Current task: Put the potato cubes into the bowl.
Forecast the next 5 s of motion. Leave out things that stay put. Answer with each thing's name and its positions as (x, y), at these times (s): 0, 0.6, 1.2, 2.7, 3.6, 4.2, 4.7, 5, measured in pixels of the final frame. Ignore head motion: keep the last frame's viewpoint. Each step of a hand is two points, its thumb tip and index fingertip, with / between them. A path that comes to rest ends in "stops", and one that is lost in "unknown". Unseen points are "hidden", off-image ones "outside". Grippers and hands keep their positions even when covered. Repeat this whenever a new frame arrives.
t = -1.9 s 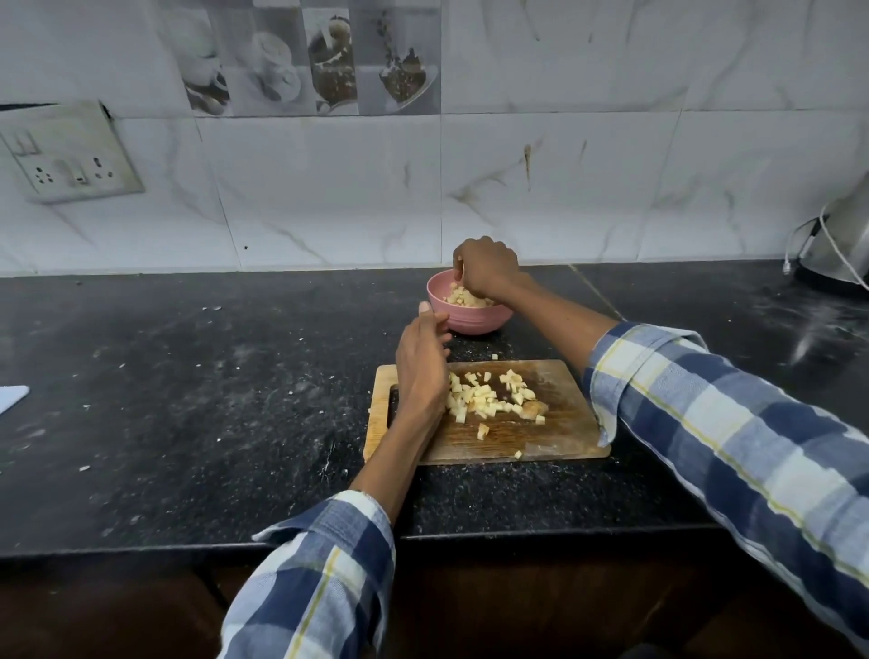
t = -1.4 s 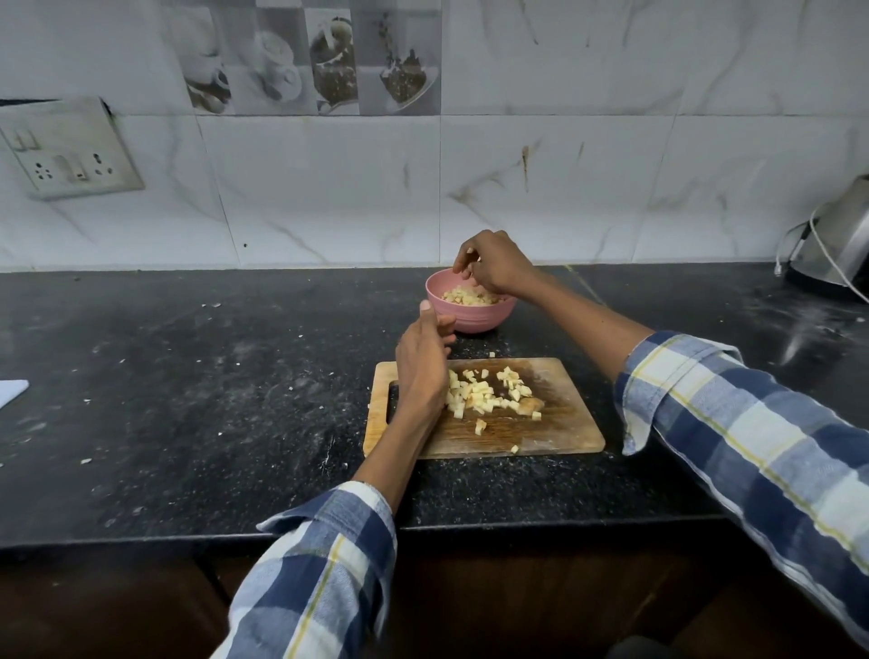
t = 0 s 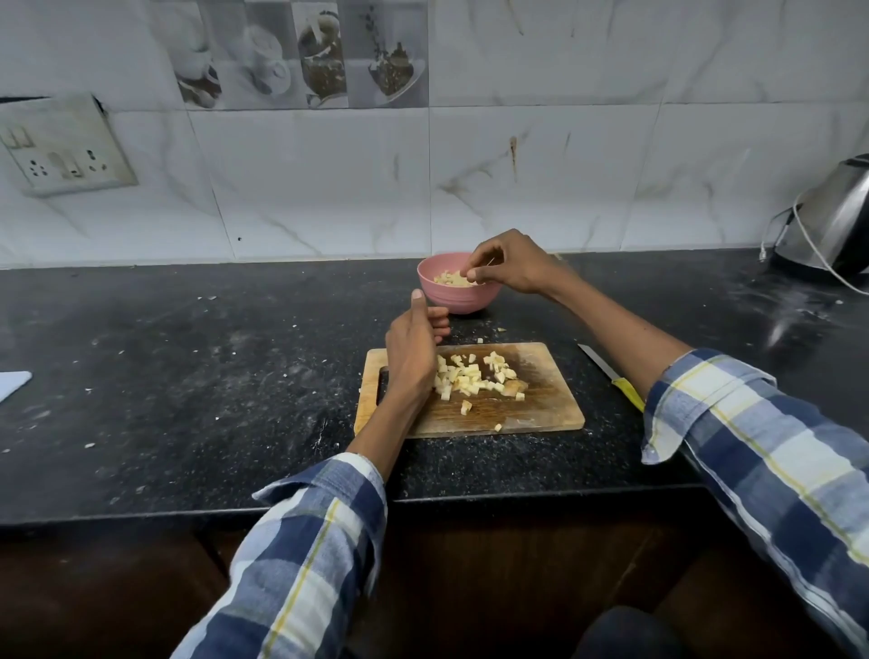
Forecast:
handful of potato cubes: (459, 376) (459, 376) (459, 376) (459, 376) (459, 376) (451, 376) (445, 379) (454, 358)
left hand: (411, 292)/(446, 317) (413, 296)/(445, 317) (415, 296)/(446, 318) (413, 295)/(447, 318) (416, 294)/(451, 317) (407, 285)/(448, 301) (389, 291)/(445, 313) (394, 294)/(448, 320)
right hand: (469, 276)/(467, 273) (478, 299)/(462, 289) (506, 328)/(500, 321) (479, 342)/(471, 338) (485, 299)/(485, 285) (442, 414)/(445, 336) (422, 391)/(423, 366) (421, 383)/(421, 362)

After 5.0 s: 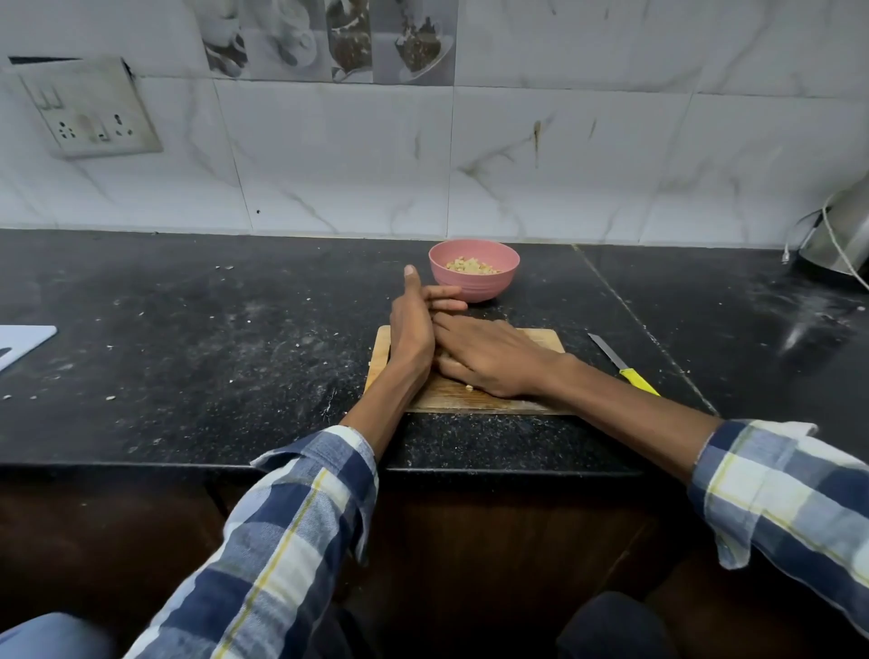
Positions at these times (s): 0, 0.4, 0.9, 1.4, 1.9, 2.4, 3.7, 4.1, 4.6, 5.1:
handful of potato cubes: (463, 339) (477, 312) (495, 275) (468, 263) (469, 265) (469, 265) (469, 265) (469, 265) hidden hidden
left hand: (408, 271)/(460, 301) (419, 269)/(469, 304) (409, 270)/(459, 296) (413, 270)/(457, 294) (416, 270)/(458, 296) (417, 270)/(459, 296) (335, 231)/(385, 245) (410, 328)/(404, 326) (456, 339)/(473, 333) (451, 299)/(468, 319)
right hand: (430, 360)/(431, 340) (436, 343)/(434, 336) (483, 259)/(482, 273) (444, 233)/(460, 258) (475, 241)/(456, 249) (492, 234)/(484, 222) (495, 241)/(482, 244) (507, 269)/(499, 288) (507, 327)/(502, 326) (537, 348)/(527, 344)

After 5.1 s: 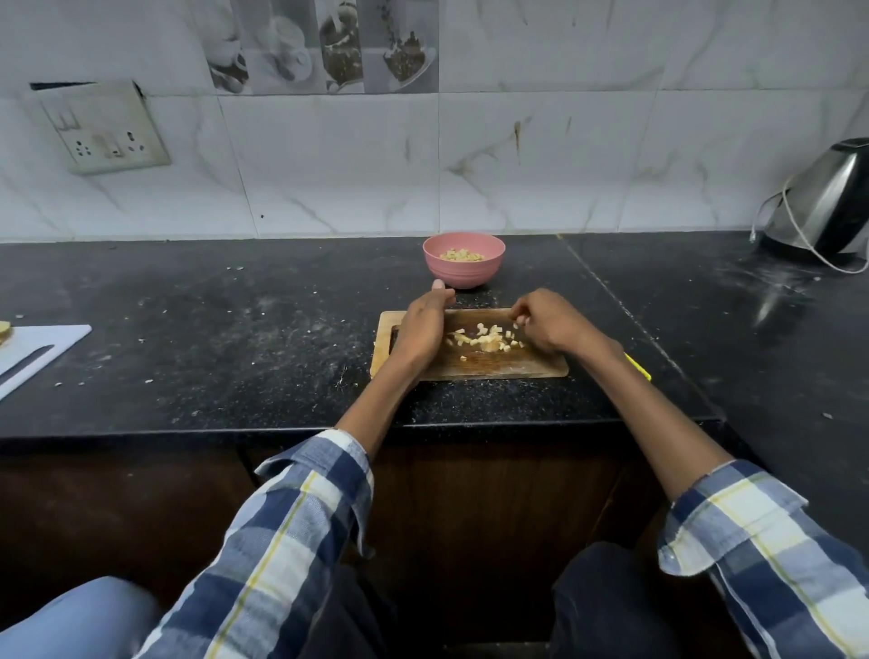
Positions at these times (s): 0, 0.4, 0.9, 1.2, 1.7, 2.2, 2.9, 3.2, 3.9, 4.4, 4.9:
small pile of potato cubes: (486, 338) (478, 338) (467, 335) (464, 334) (437, 320) (426, 319) (419, 322) (420, 321) (425, 320) (417, 319) (429, 320)
left hand: (444, 282)/(460, 301) (436, 279)/(472, 298) (420, 282)/(461, 295) (410, 289)/(457, 297) (404, 298)/(453, 284) (414, 302)/(443, 282) (406, 299)/(437, 282) (404, 299)/(440, 283) (410, 303)/(441, 288) (402, 301)/(431, 284) (417, 299)/(455, 288)
right hand: (523, 324)/(514, 321) (494, 340)/(502, 321) (455, 349)/(461, 330) (465, 346)/(464, 336) (431, 307)/(430, 310) (437, 305)/(422, 302) (445, 349)/(446, 337) (462, 343)/(461, 343) (440, 300)/(424, 297) (452, 338)/(451, 337) (512, 330)/(471, 334)

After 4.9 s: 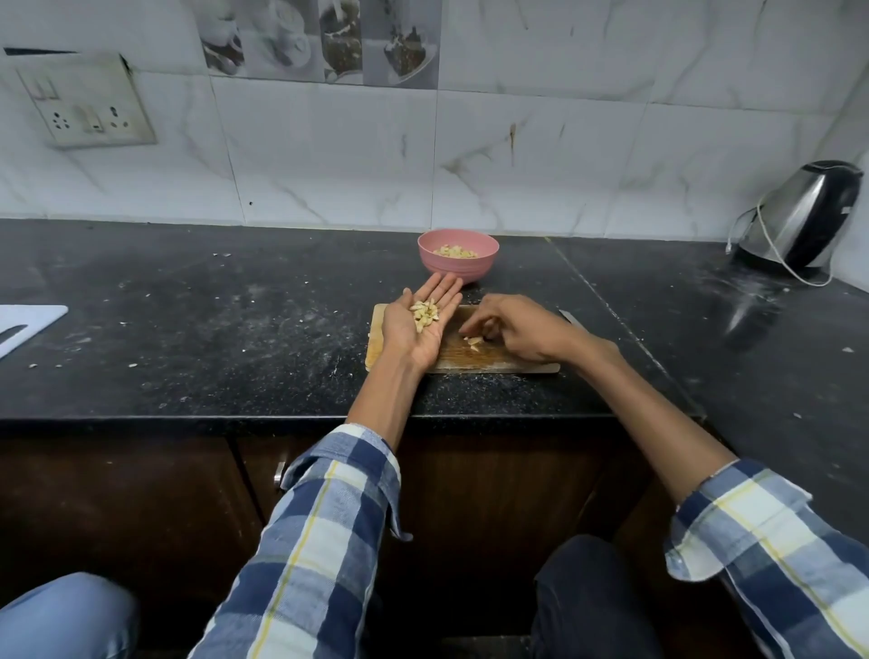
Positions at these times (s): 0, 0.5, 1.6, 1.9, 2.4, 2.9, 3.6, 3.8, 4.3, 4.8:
small pile of potato cubes: (424, 314) (424, 314) (428, 315) (430, 313) (408, 316) (305, 327) (314, 326) (314, 326) (404, 275) (453, 226)
left hand: (413, 293)/(451, 283) (413, 292)/(451, 284) (415, 294)/(455, 289) (419, 294)/(451, 288) (394, 296)/(429, 284) (288, 306)/(327, 286) (300, 308)/(335, 287) (297, 310)/(331, 289) (389, 258)/(420, 239) (428, 186)/(462, 198)
right hand: (506, 326)/(465, 329) (486, 327)/(469, 326) (469, 292)/(466, 285) (456, 288)/(433, 290) (442, 284)/(441, 281) (427, 309)/(418, 309) (374, 335)/(367, 336) (368, 334)/(362, 336) (431, 262)/(434, 258) (467, 220)/(456, 218)

